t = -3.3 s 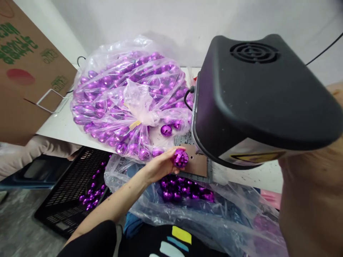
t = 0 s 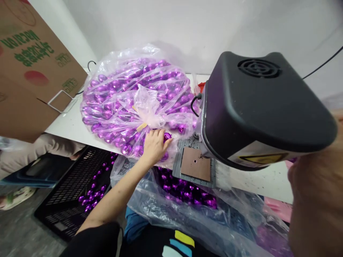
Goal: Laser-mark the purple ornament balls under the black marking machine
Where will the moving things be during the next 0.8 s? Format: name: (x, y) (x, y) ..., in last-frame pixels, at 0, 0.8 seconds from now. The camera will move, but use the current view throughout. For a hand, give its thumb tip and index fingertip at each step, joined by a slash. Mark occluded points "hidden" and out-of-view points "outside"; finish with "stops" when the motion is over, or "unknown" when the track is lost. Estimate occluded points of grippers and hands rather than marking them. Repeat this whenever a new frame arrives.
shiny purple ornament ball: (167, 137) (189, 159)
left hand: (171, 139)/(166, 132) (194, 165)/(190, 153)
right hand: (307, 120)/(285, 122) (307, 102)/(283, 116)

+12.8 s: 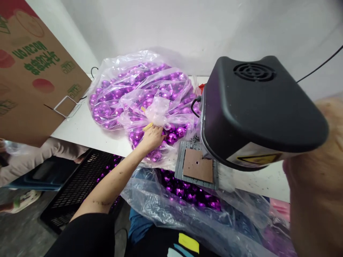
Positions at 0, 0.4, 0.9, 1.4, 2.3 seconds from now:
knotted clear plastic bag of purple balls: (156, 120) (154, 117) (151, 116) stops
left hand: (166, 134)/(164, 131) (158, 142)/(160, 136) (151, 138)/(154, 130) unknown

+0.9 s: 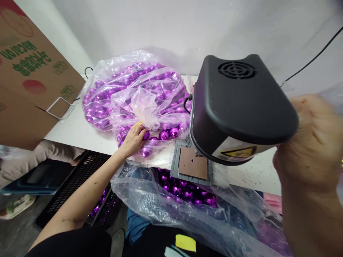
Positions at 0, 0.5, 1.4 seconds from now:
right hand: (289, 101)/(266, 116) (287, 102)/(267, 115) (291, 98)/(267, 107)

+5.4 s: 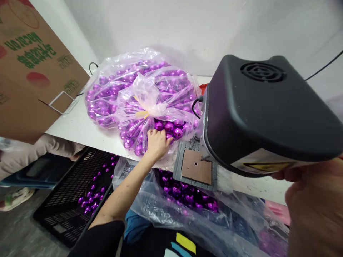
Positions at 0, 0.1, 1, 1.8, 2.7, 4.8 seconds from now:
shiny purple ornament ball: (169, 138) (171, 138) (186, 158) (186, 156) (198, 162) (199, 162)
left hand: (173, 138)/(168, 135) (173, 138)/(169, 134) (191, 164)/(188, 152) (189, 158)/(188, 150) (206, 171)/(203, 158) (205, 171)/(201, 157)

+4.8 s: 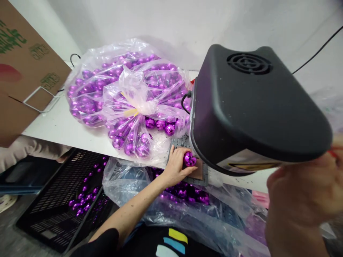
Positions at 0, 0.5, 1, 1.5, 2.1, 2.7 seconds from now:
shiny purple ornament ball: (170, 129) (170, 129) (171, 143) (172, 162) (183, 158) (190, 157)
left hand: (196, 167)/(193, 154) (177, 188)/(177, 163) unknown

